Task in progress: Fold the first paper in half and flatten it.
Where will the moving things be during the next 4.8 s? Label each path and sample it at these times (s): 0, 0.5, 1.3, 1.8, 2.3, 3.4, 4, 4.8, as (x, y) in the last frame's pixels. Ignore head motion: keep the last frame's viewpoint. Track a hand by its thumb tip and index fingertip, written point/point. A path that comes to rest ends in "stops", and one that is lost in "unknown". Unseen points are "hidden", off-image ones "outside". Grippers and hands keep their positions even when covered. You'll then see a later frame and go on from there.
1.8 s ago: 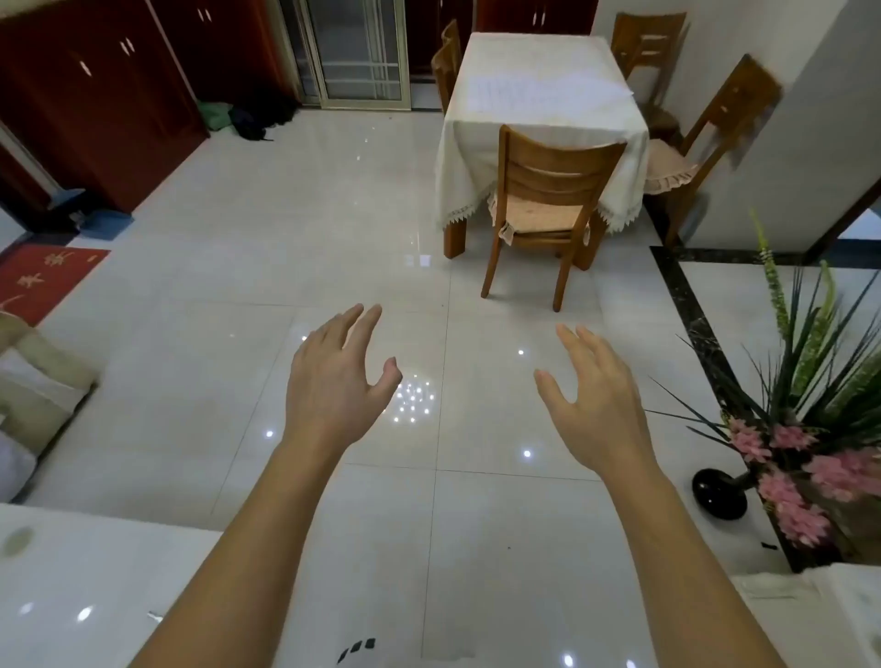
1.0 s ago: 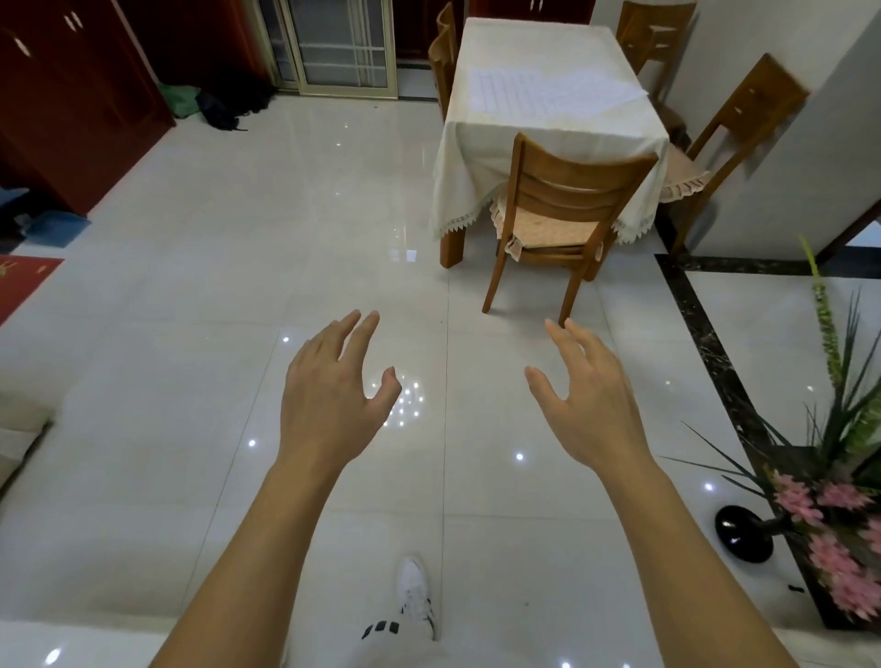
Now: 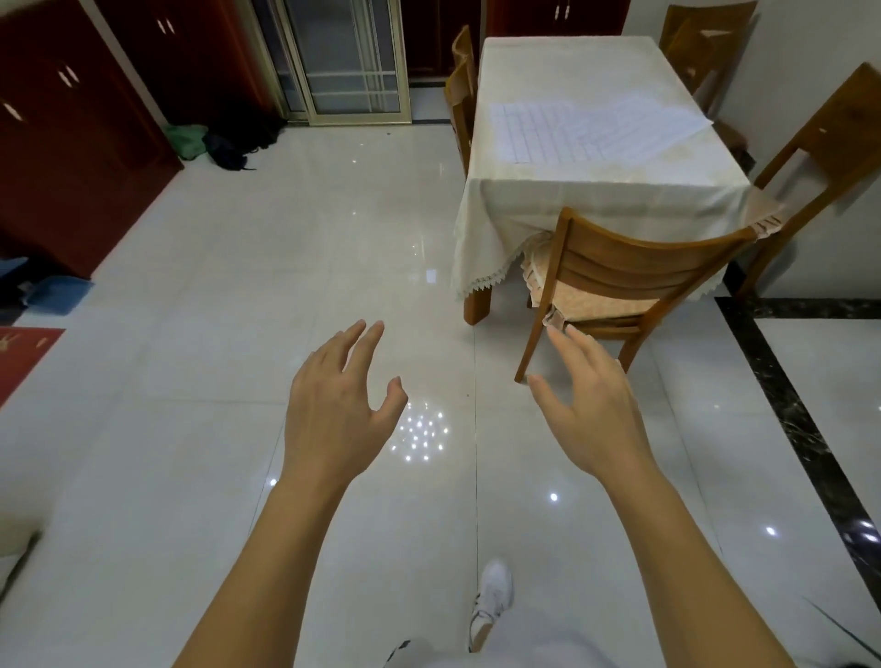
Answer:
left hand: (394, 379)/(377, 328) (441, 238)/(423, 210) (417, 108)/(413, 98) (456, 83)/(452, 68) (484, 78)/(485, 67) (486, 120)/(496, 123) (488, 128)/(502, 127) (488, 128)/(501, 126)
right hand: (533, 375)/(552, 327) (543, 244)/(554, 211) (493, 135)/(503, 118) (523, 92)/(532, 80) (531, 86)/(538, 81) (496, 140)/(510, 139) stops

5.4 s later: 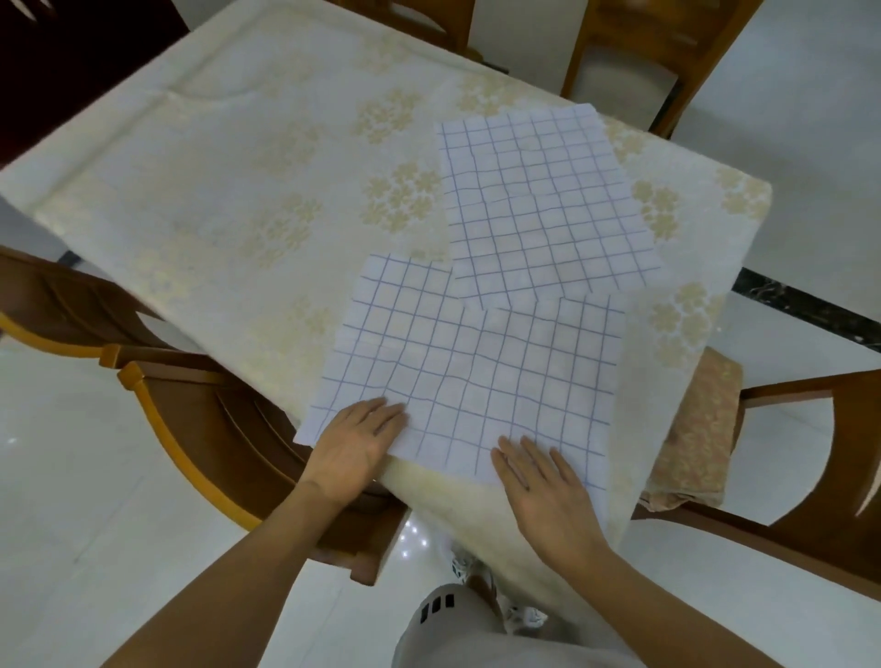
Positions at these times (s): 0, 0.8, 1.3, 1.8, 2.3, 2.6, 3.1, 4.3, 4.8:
white grid-patterned paper: (469, 380) (501, 406) (494, 390) stops
left hand: (365, 490)/(395, 431) (413, 483)/(419, 475) (408, 341)/(408, 329) (464, 372)/(463, 330) (442, 382)/(432, 344) (429, 382)/(420, 345) (483, 404)/(469, 363) (423, 384)/(403, 348) (421, 383)/(401, 347)
right hand: (536, 490)/(505, 457) (616, 485)/(608, 474) (585, 375)/(569, 345) (535, 358)/(539, 330) (534, 369)/(544, 333) (543, 370)/(551, 332) (498, 401)/(509, 359) (553, 370)/(570, 327) (555, 368)/(569, 325)

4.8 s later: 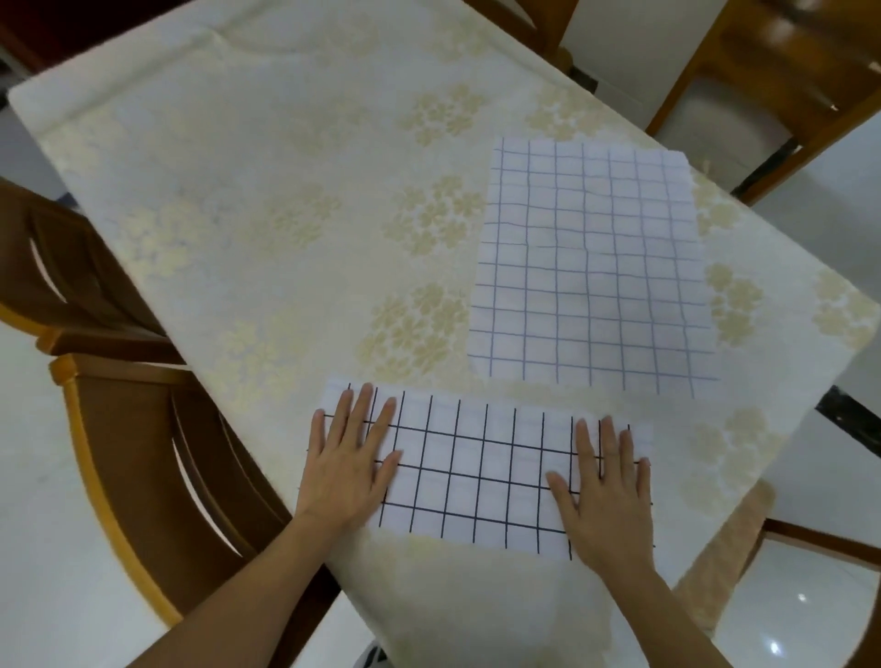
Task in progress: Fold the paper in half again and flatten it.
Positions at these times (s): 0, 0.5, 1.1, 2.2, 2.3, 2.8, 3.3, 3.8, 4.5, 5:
white grid-patterned paper: (479, 474) (482, 483) (434, 482) (428, 473) (427, 473) (418, 468) (435, 480) (533, 504) (546, 485) (557, 502)
left hand: (395, 452)/(384, 402) (341, 494)/(301, 454) (336, 484)/(299, 462) (301, 482)/(289, 463) (312, 491)/(299, 468) (291, 464)/(278, 447) (325, 460)/(316, 449) (521, 539)/(508, 514) (646, 587)/(630, 570) (536, 506)/(512, 454)
right hand: (557, 477)/(588, 428) (426, 464)/(409, 427) (338, 467)/(304, 439) (347, 461)/(302, 432) (344, 457)/(299, 431) (328, 421)/(321, 419) (360, 400)/(345, 398) (533, 459)/(510, 454) (636, 491)/(610, 488) (560, 491)/(546, 434)

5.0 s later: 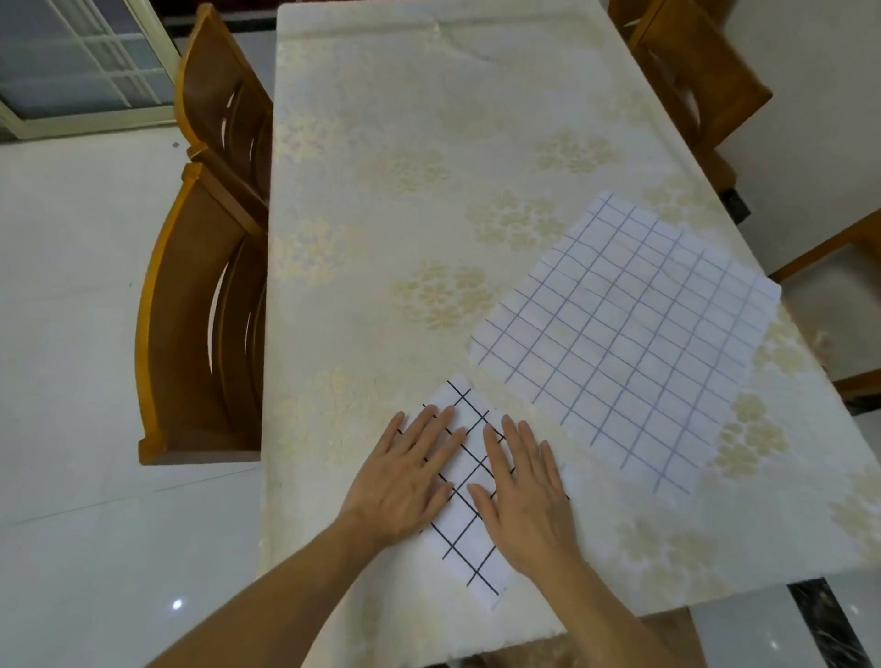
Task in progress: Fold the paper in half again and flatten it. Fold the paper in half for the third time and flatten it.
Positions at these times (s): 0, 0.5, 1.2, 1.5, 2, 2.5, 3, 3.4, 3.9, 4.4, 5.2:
white grid-patterned paper: (468, 489) (472, 483) (475, 475) (470, 478) (472, 475) (477, 484) (467, 477) (469, 482) (465, 479) (458, 473) (391, 344)
left hand: (448, 481)/(455, 427) (463, 456)/(468, 402) (453, 481)/(464, 423) (450, 484)/(462, 426) (450, 480)/(457, 420) (445, 475)/(454, 417) (391, 457)/(382, 433) (396, 449)/(386, 428) (387, 438)/(385, 428) (378, 437)/(378, 420) (361, 390)/(370, 373)
right hand: (476, 482)/(495, 432) (479, 475)/(512, 426) (476, 494)/(531, 465) (474, 499)/(531, 473) (482, 494)/(536, 467) (486, 493)/(537, 455) (434, 397)/(426, 394) (424, 417)/(419, 406) (416, 406)/(418, 402) (418, 408)/(414, 406) (435, 367)/(429, 367)

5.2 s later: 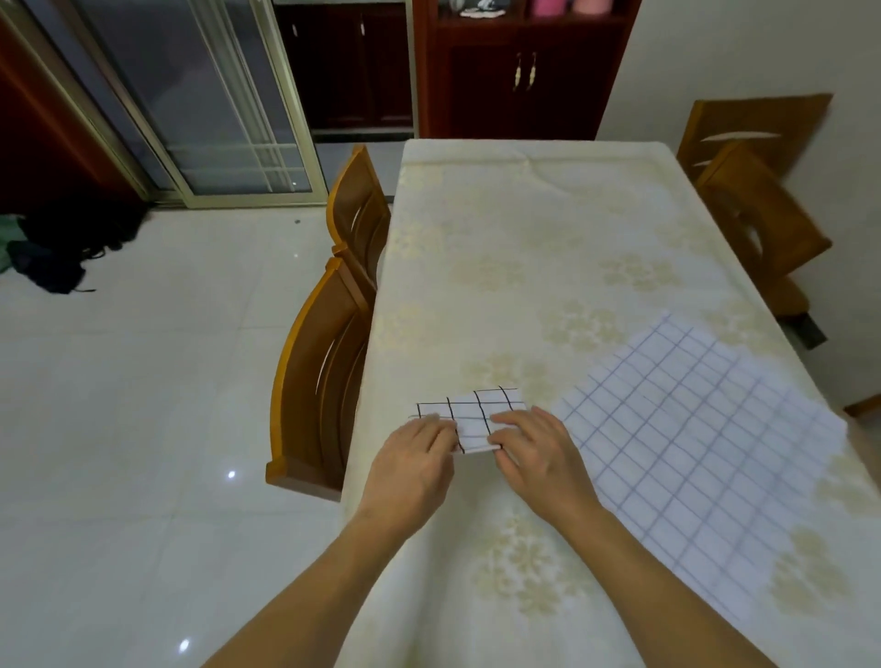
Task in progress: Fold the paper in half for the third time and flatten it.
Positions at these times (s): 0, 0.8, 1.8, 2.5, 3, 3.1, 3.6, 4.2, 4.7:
white grid-patterned paper: (471, 421) (493, 524) (490, 512) (489, 517) (490, 518) (489, 517) (491, 517) stops
left hand: (443, 455)/(452, 442) (463, 564)/(472, 548) (479, 524)/(474, 478) (480, 529)/(473, 480) (482, 529)/(477, 480) (481, 528)/(473, 478) (470, 519)/(457, 469) (436, 508)/(434, 512) (441, 504)/(440, 511)
right hand: (504, 446)/(499, 445) (521, 560)/(517, 559) (493, 516)/(512, 472) (487, 522)/(512, 476) (491, 523)/(513, 480) (492, 522)/(513, 479) (507, 526)/(536, 482) (543, 509)/(560, 525) (542, 512)/(549, 529)

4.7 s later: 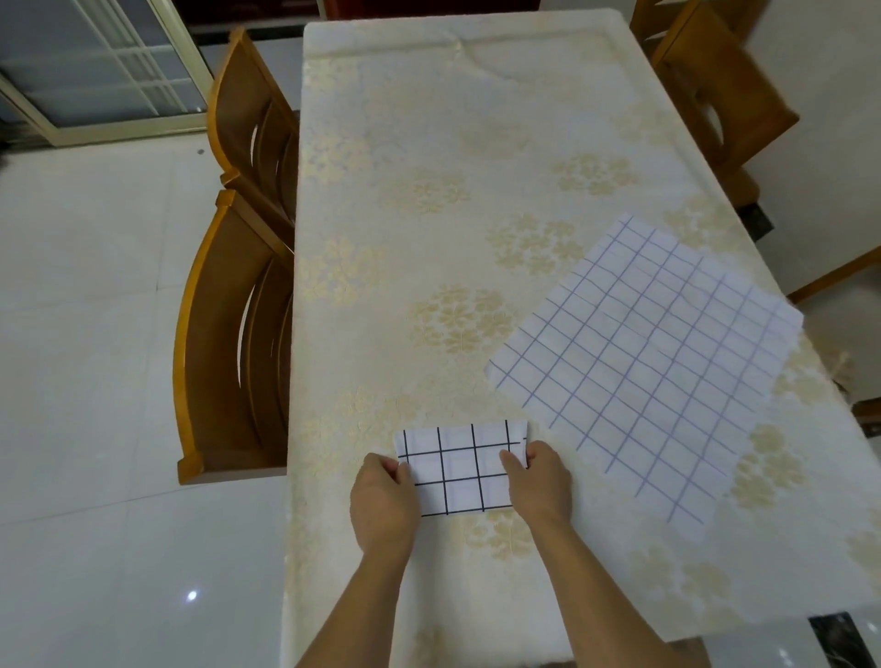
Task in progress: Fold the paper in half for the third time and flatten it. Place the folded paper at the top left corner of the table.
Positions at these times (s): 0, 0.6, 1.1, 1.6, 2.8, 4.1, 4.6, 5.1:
white grid-patterned paper: (461, 468) (438, 465) (380, 466) (347, 498) outside outside outside outside
left hand: (398, 465)/(397, 473) (367, 457)/(374, 475) (300, 445)/(309, 461) (263, 468)/(279, 486) outside outside outside outside
right hand: (508, 453)/(516, 471) (487, 454)/(488, 443) (446, 434)/(438, 453) (425, 465)/(429, 490) outside outside outside outside

